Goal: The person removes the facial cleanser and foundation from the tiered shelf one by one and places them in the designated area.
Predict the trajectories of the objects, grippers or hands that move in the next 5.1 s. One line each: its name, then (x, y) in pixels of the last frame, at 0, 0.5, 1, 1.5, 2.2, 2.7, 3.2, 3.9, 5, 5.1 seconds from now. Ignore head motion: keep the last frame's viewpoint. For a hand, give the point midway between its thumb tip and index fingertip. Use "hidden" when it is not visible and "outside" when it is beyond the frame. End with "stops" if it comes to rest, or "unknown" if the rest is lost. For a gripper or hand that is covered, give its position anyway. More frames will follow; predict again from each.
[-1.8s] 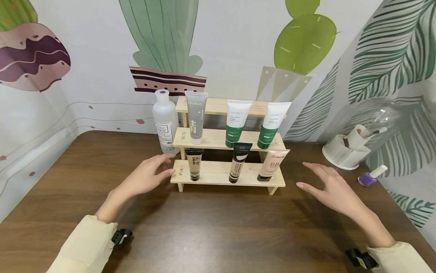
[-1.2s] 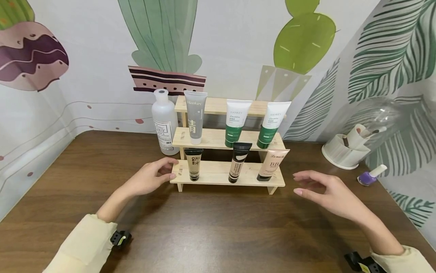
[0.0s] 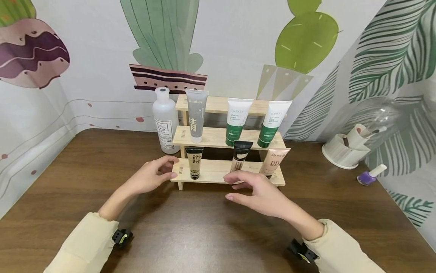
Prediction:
small beige foundation tube with black cap: (195, 163) (195, 163) (195, 163) (195, 163) (196, 172) (215, 186) (254, 190) (295, 180) (291, 158) (290, 157)
right hand: (226, 189) (207, 175) (197, 167) (197, 168) (200, 179) (217, 192) (254, 194) (295, 184) (293, 157) (293, 156)

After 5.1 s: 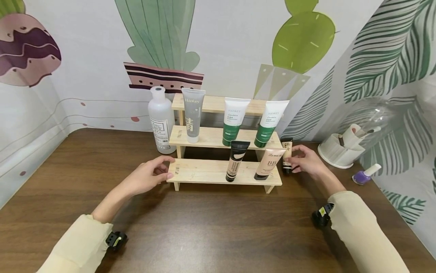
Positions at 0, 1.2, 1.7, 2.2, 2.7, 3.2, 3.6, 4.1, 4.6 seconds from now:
right hand: (289, 155) (291, 152) (295, 154) (301, 156) (297, 163) (290, 175) (275, 184) (252, 181) (240, 175)

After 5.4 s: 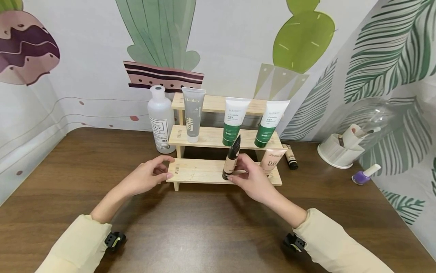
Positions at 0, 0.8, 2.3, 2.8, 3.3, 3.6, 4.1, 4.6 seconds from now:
black and beige foundation tube: (231, 159) (232, 160) (292, 174) (310, 163) (307, 159) (305, 158) (302, 160) (300, 158)
right hand: (230, 170) (231, 173) (291, 186) (310, 174) (310, 168) (309, 165) (306, 163) (304, 161)

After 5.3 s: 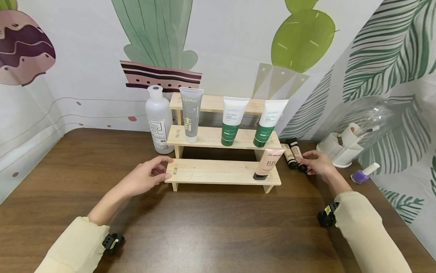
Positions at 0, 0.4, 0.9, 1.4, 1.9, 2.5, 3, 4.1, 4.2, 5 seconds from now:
peach BB cream tube: (268, 164) (268, 164) (268, 164) (268, 164) (268, 164) (268, 164) (268, 164) (268, 163) (268, 162) (280, 164)
right hand: (301, 157) (301, 156) (303, 157) (305, 156) (298, 160) (280, 170) (271, 177) (268, 171) (268, 170) (283, 172)

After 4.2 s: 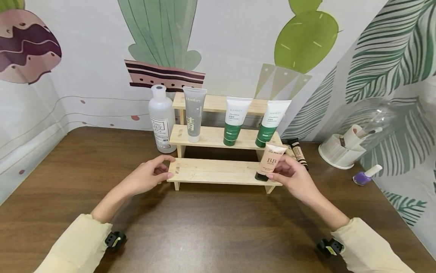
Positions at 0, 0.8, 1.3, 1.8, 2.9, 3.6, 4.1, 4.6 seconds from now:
peach BB cream tube: (270, 162) (282, 164) (298, 161) (313, 158) (315, 159) (310, 158) (308, 156) (307, 156)
right hand: (270, 170) (285, 172) (303, 169) (319, 166) (320, 162) (316, 161) (314, 164) (312, 164)

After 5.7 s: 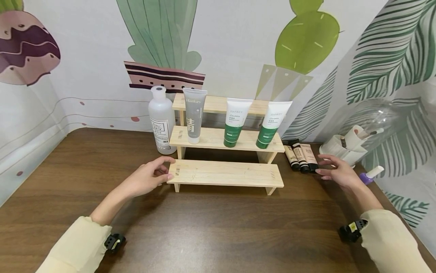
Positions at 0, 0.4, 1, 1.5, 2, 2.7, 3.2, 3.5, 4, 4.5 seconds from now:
right hand: (317, 163) (312, 159) (292, 160) (283, 163) (266, 164) (236, 161) (217, 153) (208, 145) (201, 136) (198, 127)

